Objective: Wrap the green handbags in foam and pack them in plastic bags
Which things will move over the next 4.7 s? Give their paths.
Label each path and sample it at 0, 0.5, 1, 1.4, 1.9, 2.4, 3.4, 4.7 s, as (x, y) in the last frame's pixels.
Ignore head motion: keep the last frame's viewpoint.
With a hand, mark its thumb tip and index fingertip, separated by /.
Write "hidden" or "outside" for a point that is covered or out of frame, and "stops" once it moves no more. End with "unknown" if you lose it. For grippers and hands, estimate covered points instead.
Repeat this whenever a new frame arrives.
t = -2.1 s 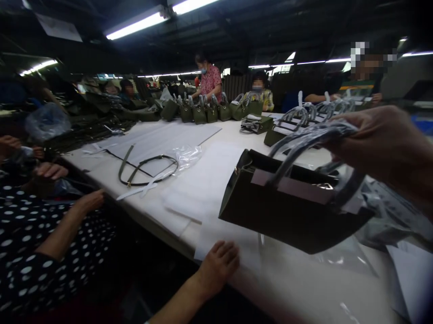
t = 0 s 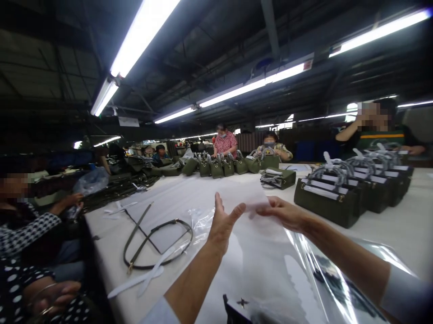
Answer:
green handbag: (240, 314) (240, 314) (240, 314) (240, 314) outside outside outside outside
white foam sheet: (247, 225) (247, 227) (286, 268) (276, 275) outside outside hidden outside
left hand: (240, 204)/(218, 195) (248, 219)/(231, 204) outside outside unknown
right hand: (258, 213)/(250, 211) (257, 237)/(248, 218) (306, 274)/(300, 276) (314, 292)/(274, 288) outside/(316, 274) (317, 280)/(305, 273) outside unknown

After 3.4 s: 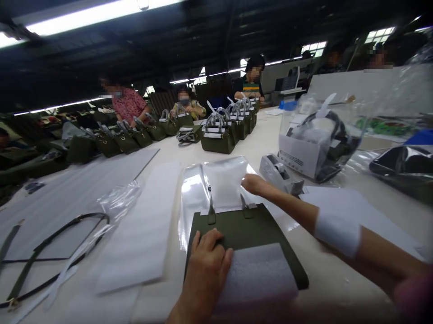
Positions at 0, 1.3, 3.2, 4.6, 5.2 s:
green handbag: (244, 248) (221, 250) (234, 251) (228, 256) (233, 254)
white foam sheet: (256, 273) (246, 232) (246, 231) (238, 234) (234, 243)
piece of clear tape: hidden hidden (301, 189) (274, 262) hidden
left hand: (227, 250)/(227, 258) (261, 255)/(269, 247) (265, 277)/(266, 255) (261, 283)/(272, 258) (262, 290)/(279, 281)
right hand: (244, 183)/(243, 182) (278, 289)/(282, 256) (301, 194)/(307, 201) (287, 259)/(290, 258) (231, 212)/(230, 201)

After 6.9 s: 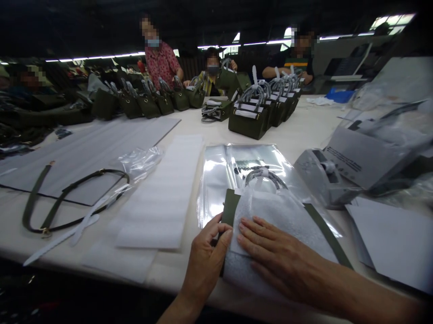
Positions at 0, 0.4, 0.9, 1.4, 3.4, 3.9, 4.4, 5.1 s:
green handbag: (281, 243) (284, 241) (284, 241) (282, 245) hidden hidden hidden (271, 243)
piece of clear tape: hidden hidden hidden hidden (349, 177) (362, 192) (363, 195) (243, 240)
left hand: (230, 230)/(233, 236) (239, 229)/(241, 233) (229, 227)/(233, 228) (226, 250)/(235, 245) unknown
right hand: (255, 261)/(233, 239) (271, 243)/(249, 226) (256, 286)/(238, 279) (253, 255)/(238, 240) (356, 167)/(354, 173) (367, 191)/(367, 196) (362, 200)/(365, 206) (251, 244)/(246, 241)

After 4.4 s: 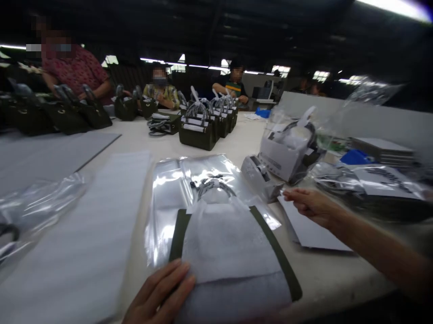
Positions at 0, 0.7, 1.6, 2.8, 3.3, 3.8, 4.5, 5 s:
green handbag: hidden (231, 261) (239, 258) (255, 274) (300, 233) (335, 201) stops
white foam sheet: hidden (237, 247) (242, 256) (254, 266) (297, 230) (332, 202) stops
clear printed plastic bag: (196, 189) (196, 189) (196, 189) (196, 189) (196, 189) (196, 189) (203, 200) (203, 202)
piece of clear tape: (281, 193) (188, 280) hidden hidden hidden hidden hidden hidden
right hand: (282, 197)/(284, 200) (195, 284)/(193, 278) (233, 311)/outside (237, 193)/(248, 199) unknown

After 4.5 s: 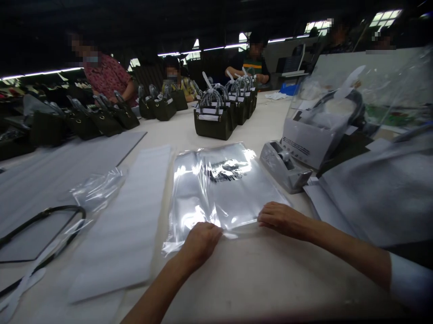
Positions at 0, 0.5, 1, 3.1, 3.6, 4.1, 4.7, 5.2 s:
green handbag: (379, 193) (379, 193) (379, 193) (379, 193) (414, 256) outside (311, 307) (279, 269)
white foam sheet: (379, 193) (379, 193) (379, 193) (379, 193) (376, 236) (373, 287) (286, 279) (273, 252)
left hand: (220, 232)/(223, 238) (227, 225)/(224, 232) (226, 206)/(225, 212) unknown
right hand: (260, 225)/(263, 227) (253, 222)/(245, 217) (251, 230)/(241, 228) unknown

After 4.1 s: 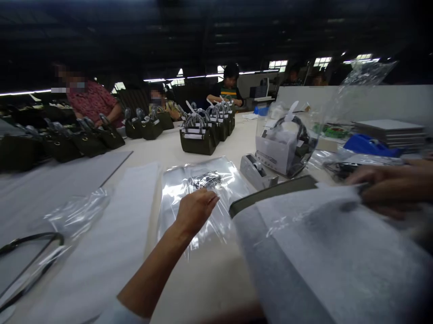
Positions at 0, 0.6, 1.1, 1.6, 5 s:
green handbag: (325, 257) (273, 275) (254, 257) (240, 232) (229, 220)
white foam sheet: (325, 261) (269, 275) (257, 252) (242, 238) (231, 225)
clear printed plastic bag: (203, 198) (207, 200) (207, 194) (214, 182) (216, 194)
left hand: (218, 198)/(215, 204) (200, 232)/(206, 244) (204, 234)/(211, 236) (203, 215)/(207, 219) (192, 222)/(192, 221)
right hand: (332, 202)/(340, 216) (306, 245)/(302, 252) (299, 251)/(294, 256) (245, 209)/(240, 186) (266, 193)/(265, 193)

